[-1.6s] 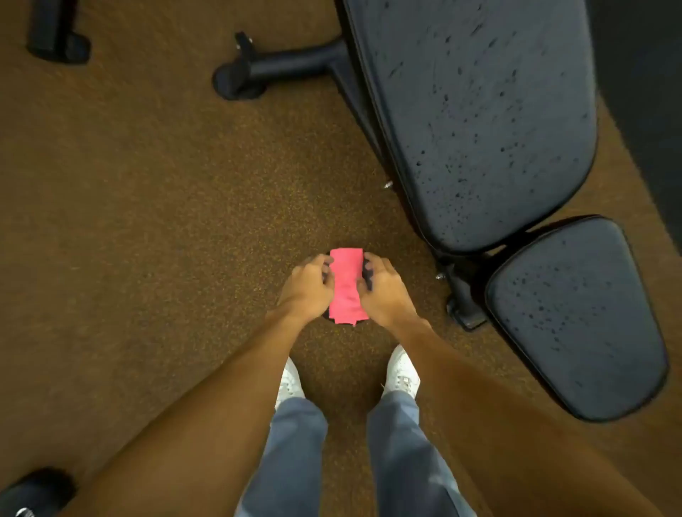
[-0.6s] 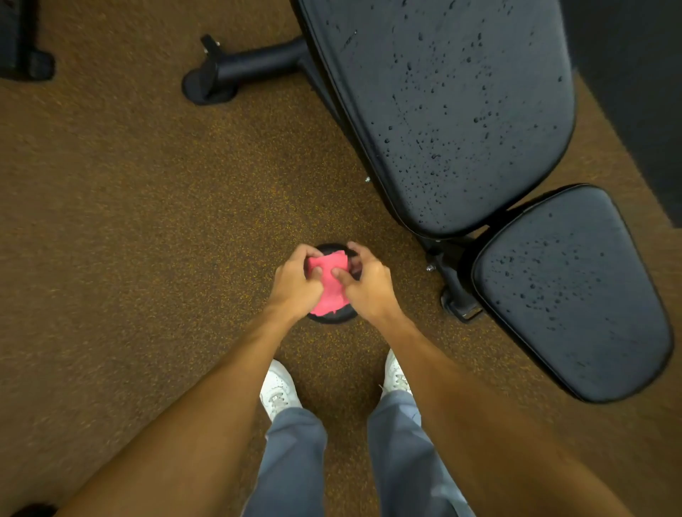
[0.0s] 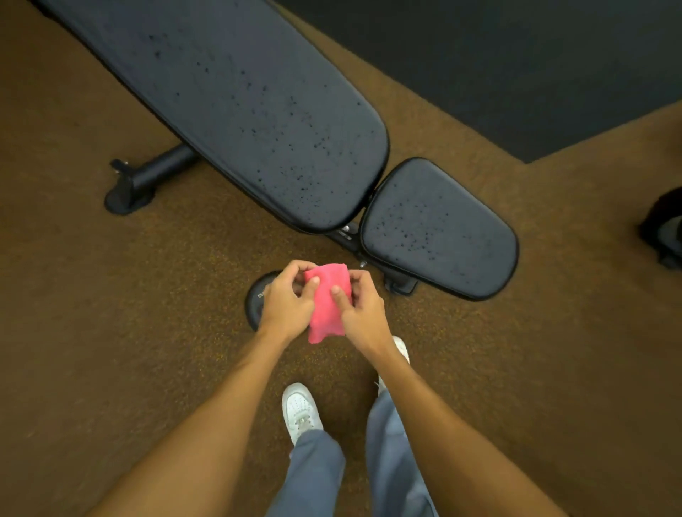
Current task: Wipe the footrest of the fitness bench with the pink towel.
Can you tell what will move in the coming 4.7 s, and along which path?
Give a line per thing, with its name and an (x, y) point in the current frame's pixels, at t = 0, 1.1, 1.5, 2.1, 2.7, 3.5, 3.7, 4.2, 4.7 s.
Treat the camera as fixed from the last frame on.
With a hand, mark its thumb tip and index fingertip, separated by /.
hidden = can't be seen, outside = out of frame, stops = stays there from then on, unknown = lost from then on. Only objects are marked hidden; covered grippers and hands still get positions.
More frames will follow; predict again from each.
pink towel: (327, 300) (500, 262) (496, 254) (501, 254) (509, 238) (501, 241) (498, 235) (495, 232) (489, 227)
left hand: (314, 281)/(318, 273) (441, 230)/(441, 213) (442, 225)/(442, 198) (443, 218)/(444, 192) (443, 218)/(445, 192) (442, 217)/(443, 192) (441, 217)/(442, 192) (442, 217)/(442, 192) (436, 214)/(437, 189)
right hand: (334, 286)/(341, 276) (487, 264)/(498, 246) (479, 247)/(483, 233) (495, 258)/(501, 237) (504, 230)/(512, 213) (494, 235)/(499, 213) (486, 223)/(491, 202) (479, 222)/(482, 200) (472, 216)/(474, 195)

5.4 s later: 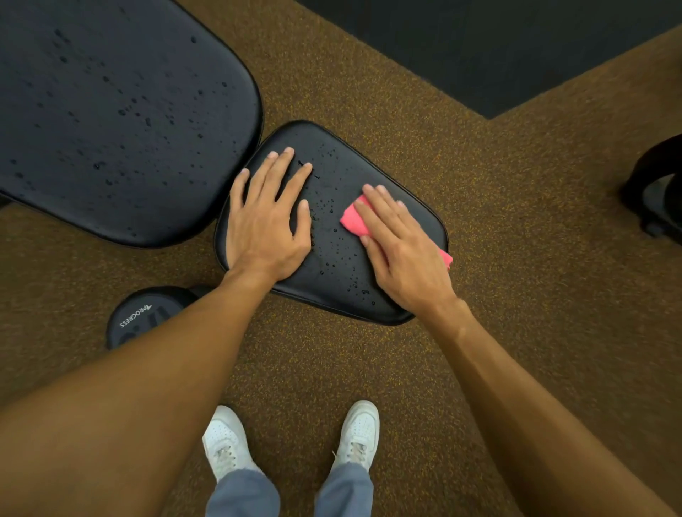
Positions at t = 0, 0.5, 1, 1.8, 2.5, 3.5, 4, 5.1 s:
pink towel: (388, 232) (384, 228) (384, 225) (372, 227) (375, 247) (390, 282) (375, 274) (347, 258)
left hand: (304, 199)/(302, 157) (303, 198)/(301, 157) (301, 198)/(301, 158) (298, 198)/(300, 159) (300, 198)/(300, 161) (301, 199)/(300, 164) (299, 200)/(300, 164) (277, 200)/(276, 170)
right hand: (365, 229)/(365, 191) (360, 223)/(358, 187) (360, 219)/(358, 183) (346, 226)/(339, 190) (363, 242)/(356, 199) (390, 265)/(406, 233) (371, 256)/(386, 221) (336, 237)/(340, 201)

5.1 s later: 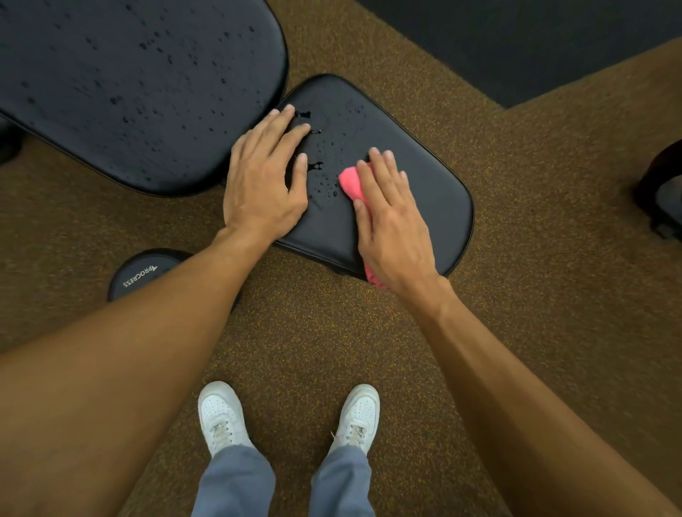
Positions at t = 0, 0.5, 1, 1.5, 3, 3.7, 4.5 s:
pink towel: (370, 219) (363, 218) (376, 224) (370, 239) (374, 205) (382, 203) (370, 148)
left hand: (302, 151)/(301, 120) (296, 151)/(300, 122) (293, 152)/(299, 123) (297, 159)/(302, 133) (360, 220)/(364, 169) (370, 191)/(362, 169) (288, 142)/(278, 109)
right hand: (361, 194)/(367, 158) (354, 193)/(358, 155) (370, 201)/(377, 163) (374, 209)/(372, 173) (385, 206)/(397, 175) (399, 187)/(413, 168) (362, 146)/(379, 113)

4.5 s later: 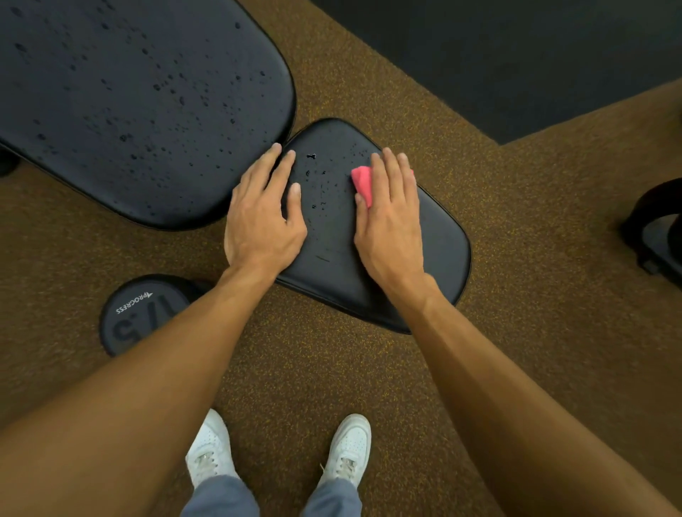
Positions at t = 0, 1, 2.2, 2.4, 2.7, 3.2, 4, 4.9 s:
pink towel: (373, 192) (376, 193) (361, 181) (358, 169) (334, 164) (328, 149) (339, 144) (352, 171)
left hand: (294, 184)/(285, 151) (293, 173)/(283, 142) (292, 177)/(279, 143) (290, 179)/(277, 148) (289, 179)/(277, 150) (288, 181)/(279, 151) (284, 181)/(281, 153) (280, 173)/(281, 146)
right hand: (365, 190)/(382, 158) (370, 186)/(380, 159) (347, 184)/(358, 143) (351, 166)/(359, 132) (331, 167)/(327, 134) (326, 154)/(318, 123) (331, 147)/(327, 111) (343, 173)/(343, 139)

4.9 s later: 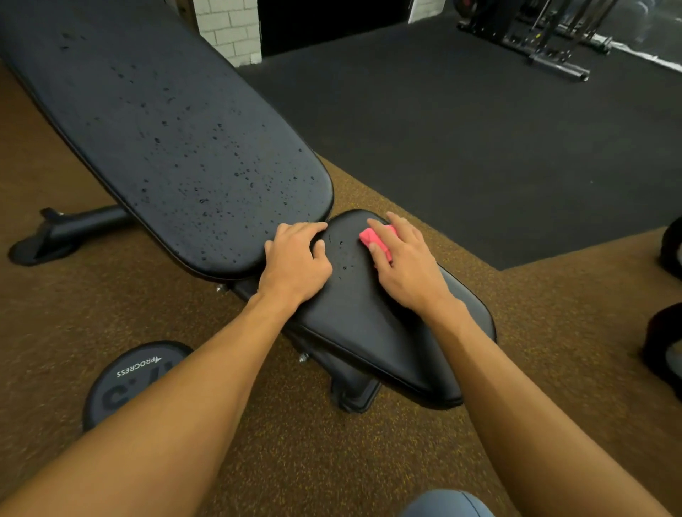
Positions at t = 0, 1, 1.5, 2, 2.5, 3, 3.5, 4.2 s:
pink towel: (380, 242) (353, 228) (334, 230) (344, 249) (376, 221) (361, 201) (379, 211) (440, 254)
left hand: (319, 239)/(322, 221) (307, 245)/(312, 229) (302, 251)/(308, 235) (299, 250)/(308, 237) (322, 241)/(319, 220) stops
right hand: (373, 241)/(373, 219) (345, 226)/(344, 210) (329, 227)/(323, 215) (337, 251)/(331, 231) (369, 218)/(369, 209) (352, 199)/(344, 203) (367, 201)/(357, 207) (423, 244)/(416, 241)

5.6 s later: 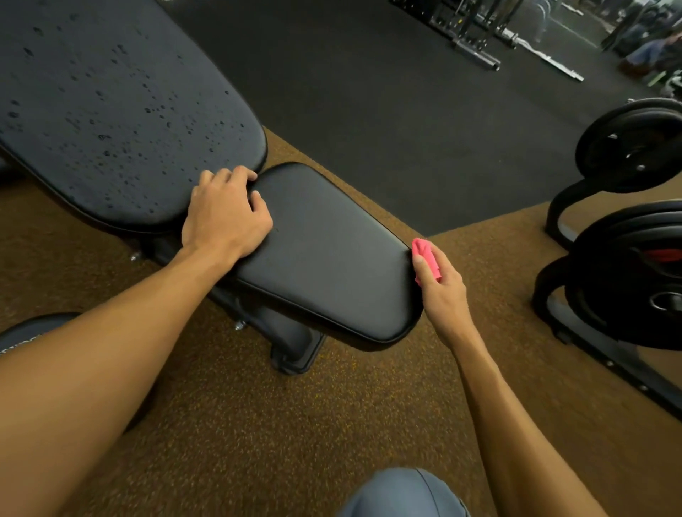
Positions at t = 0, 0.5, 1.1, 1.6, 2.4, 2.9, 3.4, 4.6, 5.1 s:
pink towel: (427, 260) (429, 262) (330, 219) (309, 194) (270, 217) (283, 218) (294, 224) (253, 227) (252, 217)
left hand: (256, 191)/(249, 176) (256, 193)/(250, 179) (249, 193)/(249, 176) (234, 196)/(246, 179) (215, 208)/(225, 193) (229, 203)/(238, 188) (309, 228)/(299, 203) (267, 226)/(250, 189) (262, 217)/(255, 190)
right hand: (417, 251)/(415, 238) (419, 253)/(421, 241) (320, 223)/(323, 199) (301, 192)/(302, 171) (261, 220)/(248, 196) (277, 222)/(297, 175) (346, 208)/(354, 193) (341, 199)/(349, 192) (341, 198)/(348, 192)

